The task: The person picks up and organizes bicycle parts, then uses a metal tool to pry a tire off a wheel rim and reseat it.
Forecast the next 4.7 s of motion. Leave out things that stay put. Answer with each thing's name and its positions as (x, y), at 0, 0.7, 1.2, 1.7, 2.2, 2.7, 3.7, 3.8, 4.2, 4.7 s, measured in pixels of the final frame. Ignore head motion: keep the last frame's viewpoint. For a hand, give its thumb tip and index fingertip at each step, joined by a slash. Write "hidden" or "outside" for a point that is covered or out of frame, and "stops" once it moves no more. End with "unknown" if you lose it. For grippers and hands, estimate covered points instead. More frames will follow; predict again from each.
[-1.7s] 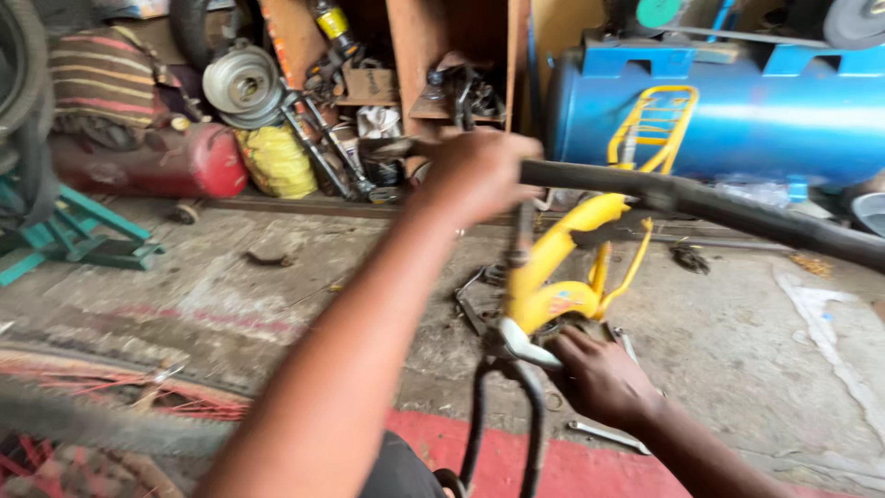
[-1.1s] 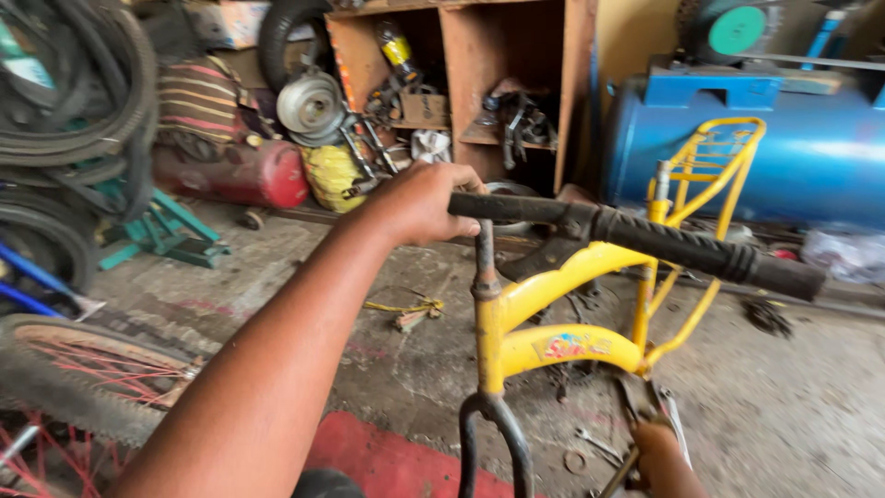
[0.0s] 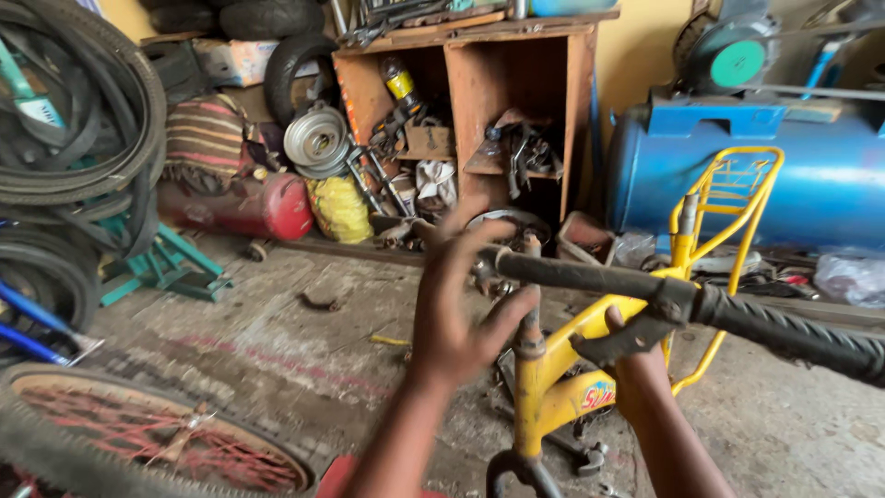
yellow bicycle frame: (602, 325) (631, 292) (554, 292) (554, 312) (556, 316) (567, 307) (502, 203) (501, 205) (500, 201) (518, 198)
left hand: (520, 298)/(494, 243) (569, 304)/(550, 292) (412, 221)/(399, 218) (422, 244)/(409, 226) (437, 276)/(387, 272) (486, 269)/(480, 273) (444, 190)/(441, 184) (446, 190)/(440, 184) (454, 184)/(449, 183) (470, 195)/(470, 197)
right hand: (613, 309)/(613, 308) (626, 284)/(617, 287) (556, 291)/(544, 293) (542, 296)/(532, 299) (779, 289)/(820, 291) (785, 293)/(767, 311) (608, 168)/(601, 182) (601, 172)/(595, 182) (587, 169)/(584, 181) (586, 181)/(588, 182)

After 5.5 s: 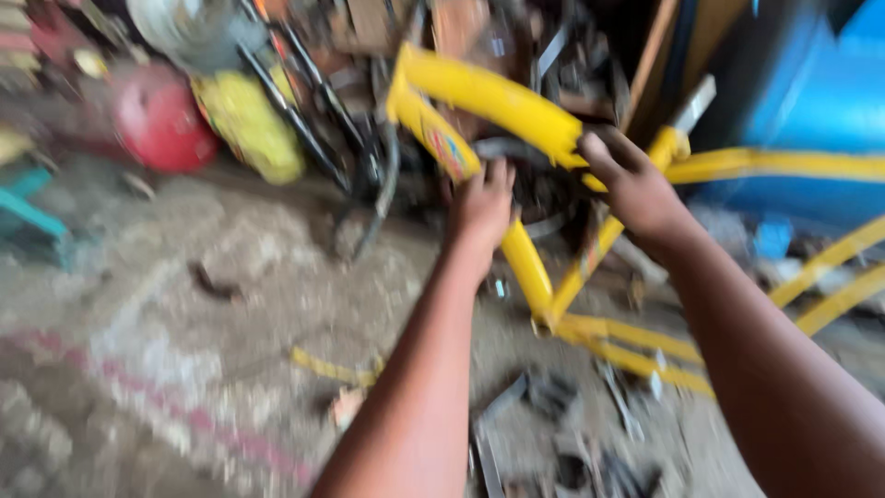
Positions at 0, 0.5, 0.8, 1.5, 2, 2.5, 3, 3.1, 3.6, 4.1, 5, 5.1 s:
yellow bicycle frame: (539, 127) (598, 255) stops
yellow cord with wire and scraps: (346, 380) (346, 380) (346, 380) (374, 374) (428, 357) (543, 412) (715, 387) (747, 382) outside outside outside hidden
metal brake caliper: (573, 472) (573, 472) (573, 472) (573, 472) (573, 472) (573, 472) (573, 472) (573, 472) (576, 445) (504, 397) (506, 375) (485, 356)
black pedal with crank arm: (549, 394) (549, 394) (549, 394) (549, 394) (549, 394) (549, 394) (549, 394) (549, 394) (549, 394) (549, 394) (552, 363) (536, 343)
black chainring with crank arm: (615, 477) (615, 477) (615, 477) (615, 477) (615, 477) (615, 477) (615, 477) (615, 477) (615, 477) (615, 477) (606, 464) (598, 457)
bottom bracket axle: (656, 497) (656, 497) (656, 497) (656, 497) (656, 497) (656, 497) (656, 497) (656, 497) (668, 464) (663, 465) (602, 461) (595, 452)
left hand: (503, 156)/(509, 169) (408, 347)/(392, 312) (451, 462)/(443, 384) (399, 398)/(375, 364) (423, 383)/(423, 368) outside/(435, 459) outside outside (565, 495)/(575, 405) (537, 442)/(471, 387) (490, 381)/(490, 367) (469, 373)/(468, 356)
right hand: (592, 147)/(581, 141) (514, 359)/(472, 251) (444, 403)/(447, 372) outside/(629, 454) (534, 425)/(541, 402) (620, 395)/(597, 375) outside (824, 379)/(812, 360) (630, 480)/(672, 453) (651, 481)/(668, 459) (596, 483)/(619, 467) (593, 479)/(612, 462)

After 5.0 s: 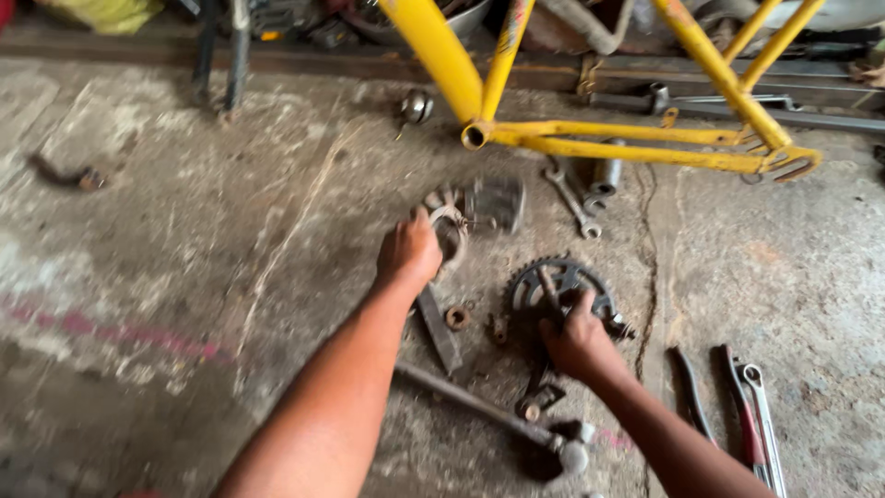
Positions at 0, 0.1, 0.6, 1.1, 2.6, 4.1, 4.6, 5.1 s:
metal brake caliper: (447, 231) (409, 212) (100, 409) (113, 447) outside stops
black pedal with crank arm: (492, 205) (467, 181) (90, 324) (118, 389) outside stops
black chainring with crank arm: (557, 297) (548, 293) (335, 303) (127, 434) (109, 451) stops
bottom bracket axle: (552, 295) (543, 288) hidden hidden (137, 435) stops
steel claw hammer: (491, 412) (491, 412) (491, 412) hidden (363, 418) (294, 356) (277, 370) (277, 370)
flat steel bar: (438, 332) (438, 332) (438, 332) (438, 332) (460, 326) (539, 334) stops
left hand: (423, 236)/(422, 221) (393, 227)/(389, 209) (125, 405)/(119, 402) (138, 431)/(103, 451) (339, 455)/(333, 437) (325, 296)/(339, 301) (188, 351)/(156, 343) (454, 337)/(453, 320)
right hand: (547, 318)/(573, 299) (545, 315)/(566, 296) (384, 312)/(373, 294) (233, 384)/(219, 372) (447, 301)/(466, 295) (331, 318)/(326, 295) (501, 301)/(498, 278) (546, 318)/(542, 311)

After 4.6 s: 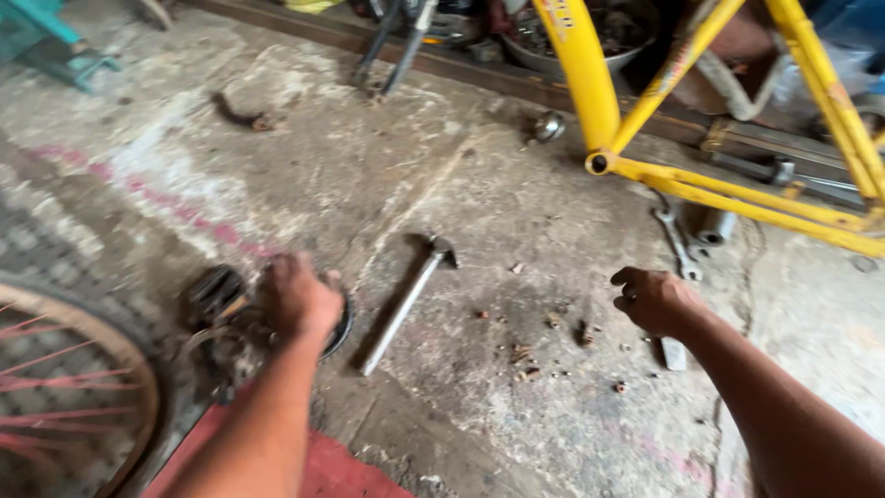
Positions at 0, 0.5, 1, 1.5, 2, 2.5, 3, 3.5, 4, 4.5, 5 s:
small metal cotter pin: hidden hidden (562, 318) hidden hidden hidden (554, 294) (575, 308) hidden hidden hidden
left hand: (332, 273)/(308, 258) (561, 324)/(561, 309) (560, 319)/(555, 318) (243, 319)/(237, 315) (248, 304)/(249, 313) (228, 282)/(243, 307) (535, 297)/(532, 294) (576, 318)/(572, 309) (401, 277)/(404, 262) (381, 299)/(382, 296) (543, 359)/(540, 369)
right hand: (614, 303)/(612, 282) (663, 327)/(657, 321) (576, 328)/(572, 313) (534, 374)/(530, 354) (544, 360)/(548, 341) (582, 373)/(582, 350) (581, 313)/(576, 300) (598, 292)/(588, 314) (607, 299)/(603, 310) (635, 380)/(635, 367) (640, 385)/(637, 387)

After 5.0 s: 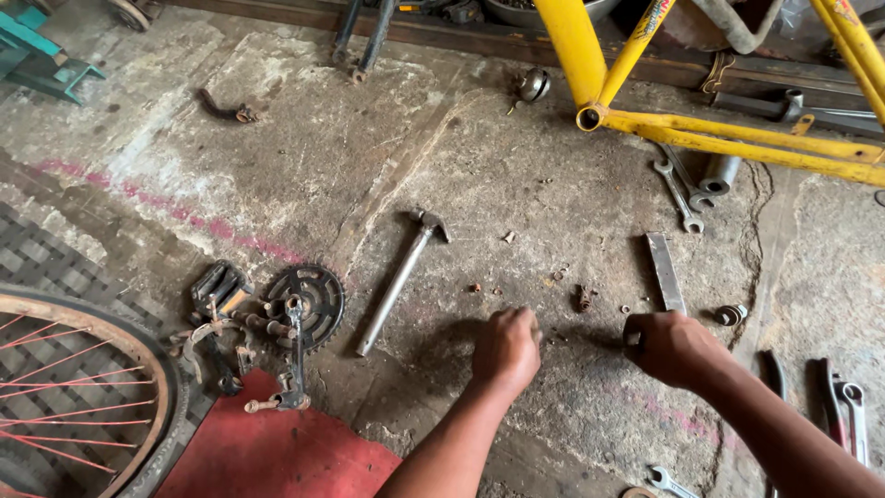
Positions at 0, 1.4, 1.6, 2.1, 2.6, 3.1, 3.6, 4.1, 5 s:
flat steel bar: (665, 273) (665, 273) (665, 273) (665, 273) (566, 314) (544, 342) (416, 349) (448, 299) (466, 315)
round metal bearing cup: (730, 314) (730, 314) (730, 314) (730, 314) (730, 314) (547, 331) (390, 346) (431, 332) (446, 353)
left hand: (530, 328)/(528, 338) (363, 266)/(366, 262) (303, 281)/(295, 286) (539, 328)/(503, 278) (556, 282)/(541, 265) (518, 294)/(543, 314) (414, 318)/(419, 326) (455, 311)/(454, 326) (468, 331)/(458, 330)
right hand: (631, 345)/(629, 347) (652, 255)/(658, 287) (642, 322)/(651, 313) (612, 322)/(622, 274) (610, 301)/(614, 286) (576, 344)/(578, 282) (454, 379)/(458, 312) (676, 240)/(688, 198) (640, 246)/(678, 209)

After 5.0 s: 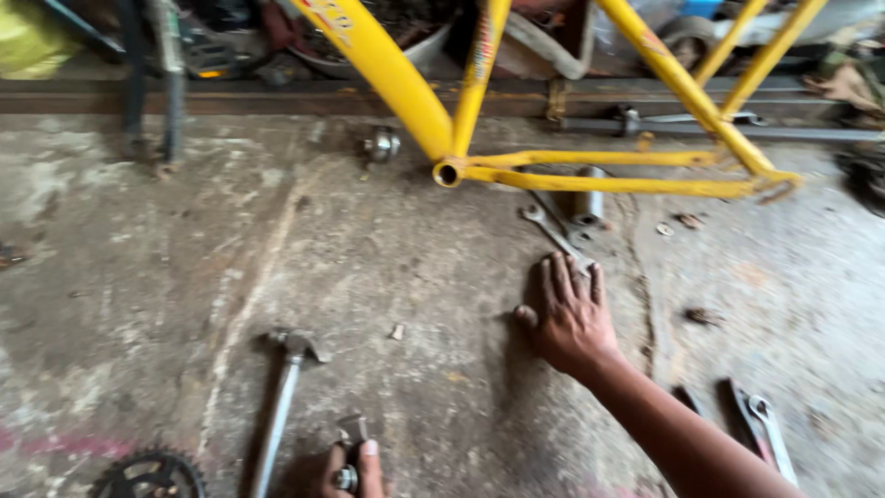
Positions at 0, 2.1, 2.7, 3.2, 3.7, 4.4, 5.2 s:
steel claw hammer: (279, 408) (279, 408) (279, 408) (279, 408) (288, 357) (653, 471) outside
flat steel bar: (354, 436) hidden (342, 446) (349, 440) (292, 462) outside hidden
round metal bearing cup: (344, 477) hidden hidden (346, 458) outside outside hidden
open-ended steel spanner: (556, 235) (527, 297) (544, 364) (560, 321) (599, 363) outside hidden
dark open-ended spanner: (563, 221) (541, 207) (527, 278) (552, 298) (590, 349) outside hidden
right hand: (523, 308)/(549, 261) (530, 266)/(533, 217) (550, 306)/(570, 286) (548, 352)/(582, 329) (613, 399)/(626, 395) outside outside

